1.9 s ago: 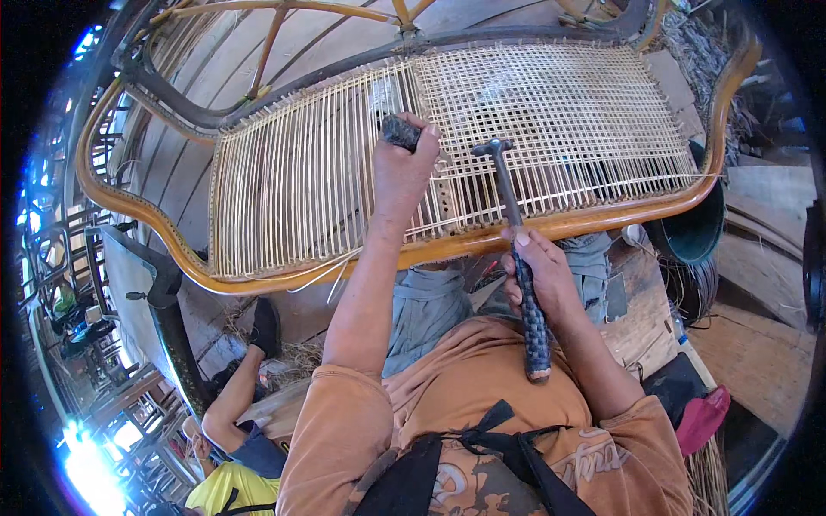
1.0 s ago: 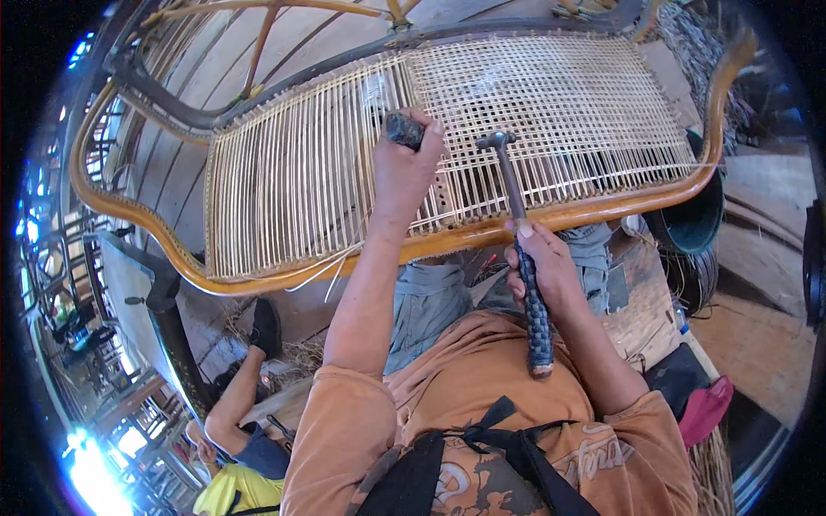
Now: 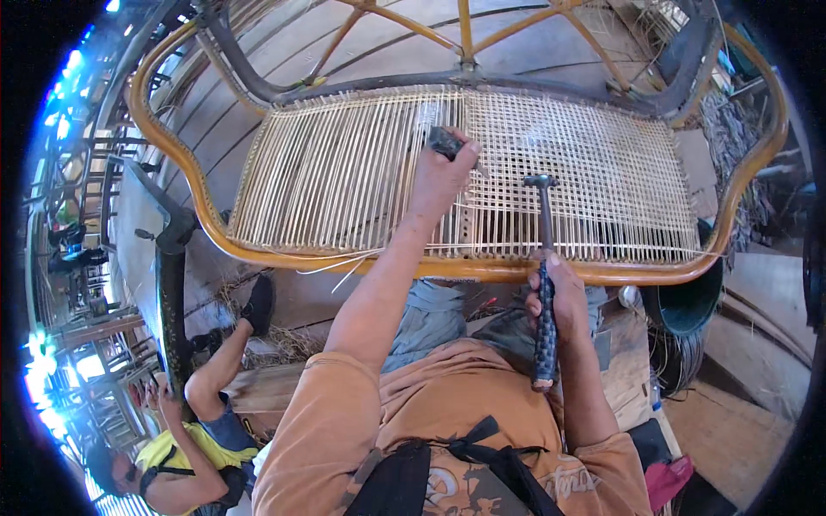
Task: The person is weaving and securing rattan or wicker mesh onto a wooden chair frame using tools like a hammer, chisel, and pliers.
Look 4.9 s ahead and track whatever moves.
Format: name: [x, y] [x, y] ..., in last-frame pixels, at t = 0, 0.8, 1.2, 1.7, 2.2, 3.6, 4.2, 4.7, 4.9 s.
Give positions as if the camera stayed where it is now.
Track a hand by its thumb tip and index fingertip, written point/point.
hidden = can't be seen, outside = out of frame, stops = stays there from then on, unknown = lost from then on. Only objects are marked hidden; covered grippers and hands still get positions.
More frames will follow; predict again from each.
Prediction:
hammer with black wrapped handle: [546, 273] [527, 267] [575, 277] [596, 395] hidden [571, 402] hidden hidden hidden
small knife with dark handle: [449, 146] [471, 152] [458, 163] [531, 267] [603, 309] [623, 410] stops
black-handled scissors: hidden hidden hidden hidden hidden [586, 439] [565, 368] [454, 274] [446, 264]
left hand: [474, 145]/[466, 147] [495, 158]/[485, 155] [479, 168]/[471, 161] [540, 292]/[555, 272] [591, 346]/[623, 347] [397, 203]/[392, 201] [389, 208]/[388, 207] [387, 219]/[386, 214] [388, 220]/[387, 215]
right hand: [553, 255]/[536, 257] [529, 250]/[514, 253] [570, 295]/[568, 283] [590, 415]/[598, 413] [628, 308]/[606, 300] [558, 439]/[565, 430] [570, 335]/[566, 333] [410, 236]/[427, 265] [401, 227]/[421, 262]

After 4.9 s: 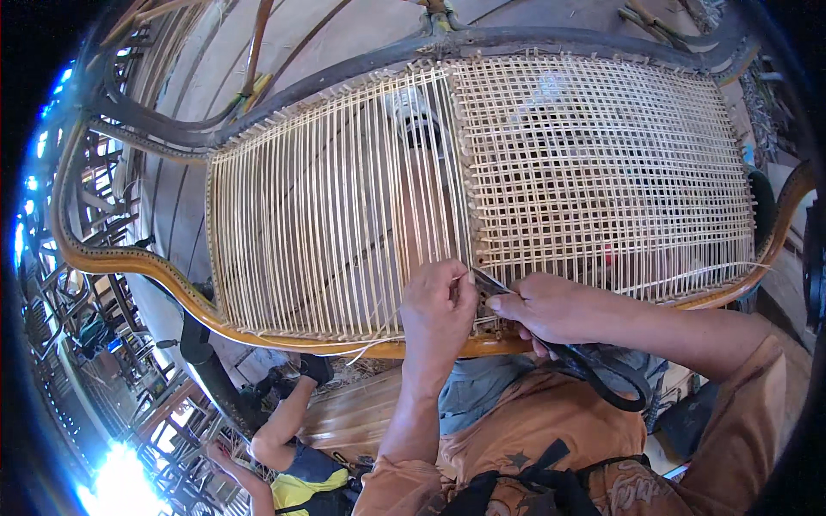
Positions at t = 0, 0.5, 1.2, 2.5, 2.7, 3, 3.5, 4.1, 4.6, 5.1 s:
black-handled scissors: [558, 333] [606, 345] hidden hidden hidden hidden hidden hidden hidden hidden
left hand: [463, 279]/[460, 275] [458, 282]/[455, 272] [419, 321]/[420, 296] [477, 405]/[482, 390] [477, 402]/[483, 389] [477, 400]/[483, 387] [476, 399]/[483, 386] [475, 397]/[483, 383] [472, 395]/[481, 381] [464, 408]/[468, 394]
right hand: [492, 299]/[524, 332] [573, 355]/[582, 341] [594, 320]/[595, 305] [502, 246]/[485, 233] [507, 245]/[489, 234] [499, 246]/[492, 235] [496, 245]/[485, 231] [505, 248]/[490, 232] [518, 253]/[485, 241] [506, 274]/[488, 252]

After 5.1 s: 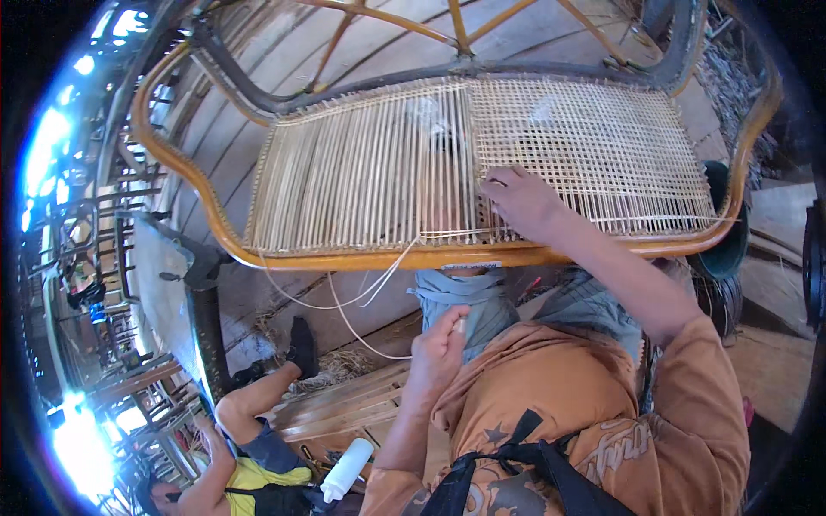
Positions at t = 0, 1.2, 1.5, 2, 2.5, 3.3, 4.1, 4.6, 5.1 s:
wooden chair frame with rattan mesh: [474, 157] [436, 141] [428, 139] [431, 145] stops
thin rattan strand: hidden [694, 223] [687, 225] [707, 226] [687, 310] [606, 336] [717, 273] [670, 270] [651, 243]
left hand: [459, 324]/[464, 314] [474, 234]/[463, 206] [441, 241]/[433, 214] [487, 236]/[476, 203] [615, 331]/[608, 315] [591, 279]/[596, 242] [641, 280]/[649, 243] [635, 271]/[627, 263] [504, 211]/[499, 221]
right hand: [498, 206]/[485, 190] [726, 227]/[716, 218] [710, 226]/[698, 217] [729, 226]/[723, 218] [754, 278]/[750, 269] [620, 235]/[615, 233] [673, 251]/[671, 248] [681, 274]/[677, 271] [719, 271]/[717, 272]

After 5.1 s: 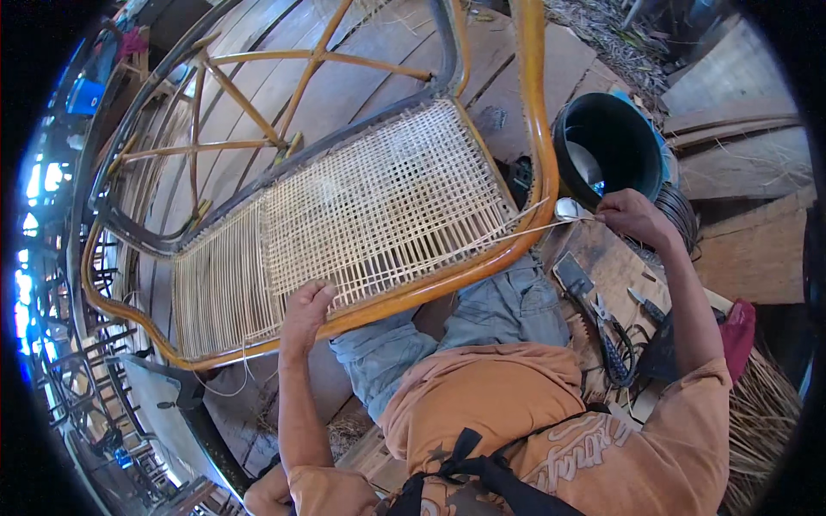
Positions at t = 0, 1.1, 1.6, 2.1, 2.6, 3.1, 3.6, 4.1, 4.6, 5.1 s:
small knife with dark handle: [648, 306] [648, 306] [648, 306] [648, 306] hidden hidden hidden hidden [492, 235] [484, 194]
thin rattan strand: [484, 241] [592, 186] [605, 184] [626, 234] [649, 205] [604, 219] [596, 201] [591, 195] [581, 188] [568, 179]
left hand: [330, 286]/[337, 293] [351, 314]/[333, 296] [344, 324]/[333, 307] [463, 307]/[463, 290] [516, 338]/[518, 328] [558, 273]/[555, 255] [475, 227]/[465, 236] [489, 230]/[477, 238] [485, 229]/[467, 241] [483, 206]/[474, 210]
right hand: [601, 217]/[603, 218] [610, 196]/[610, 200] [634, 167]/[629, 169] [639, 254]/[640, 251] [631, 288]/[633, 285] [558, 255]/[556, 241] [517, 199]/[519, 196] [515, 204]/[522, 206] [517, 202]/[522, 202] [502, 197]/[501, 193]

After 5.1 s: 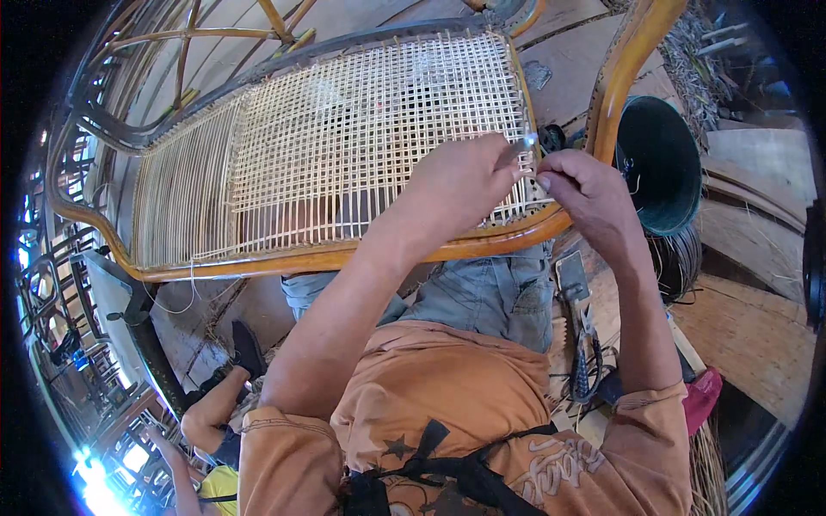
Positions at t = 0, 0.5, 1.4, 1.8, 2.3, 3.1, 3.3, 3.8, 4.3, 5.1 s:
small knife with dark handle: [508, 154] [490, 184] [501, 167] [506, 160] [504, 159] [389, 203] [389, 208] [409, 216] [424, 236] [406, 252]
thin rattan strand: [632, 191] [627, 202] [643, 208] [642, 214] [641, 224] [566, 251] [571, 260] [606, 280] [598, 277] [560, 277]
left hand: [518, 176]/[502, 175] [483, 184]/[468, 188] [496, 192]/[481, 198] [514, 171]/[496, 185] [507, 178]/[491, 176] [447, 203]/[434, 230] [446, 219]/[437, 242] [449, 264]/[446, 259] [461, 276]/[457, 288] [439, 302]/[426, 305]
right hand: [546, 175]/[544, 168] [543, 181]/[545, 176] [546, 178]/[555, 182] [551, 179]/[559, 184] [547, 196]/[550, 199] [619, 271]/[621, 276] [616, 277]/[617, 280] [625, 278]/[628, 275] [619, 283]/[624, 276] [631, 273]/[634, 266]

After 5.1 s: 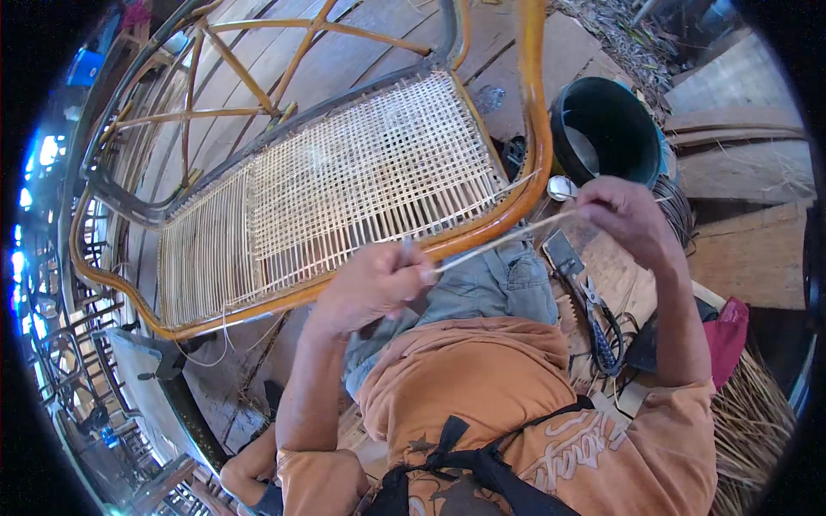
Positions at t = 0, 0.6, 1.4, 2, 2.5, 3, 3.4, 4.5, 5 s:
small knife with dark handle: [405, 262] [320, 303] [307, 303] [297, 306] [360, 278] [471, 246] [473, 239] hidden [474, 193]
thin rattan strand: [523, 231] [502, 246] [497, 243] [497, 241] [534, 206] [563, 179] [551, 174] [584, 159] [587, 167]
left hand: [429, 273]/[422, 283] [354, 286]/[348, 297] [341, 285]/[335, 293] [326, 280]/[318, 290] [391, 253]/[389, 266] [499, 237]/[496, 244] [499, 231]/[496, 237] [463, 193]/[461, 195] [467, 198]/[458, 206]
right hand: [589, 213]/[590, 207] [638, 210]/[640, 215] [639, 207]/[642, 212] [640, 210]/[644, 214] [659, 190]/[651, 196] [539, 202]/[536, 204] [531, 205]/[528, 207] [500, 176]/[504, 176] [506, 172]/[513, 178]

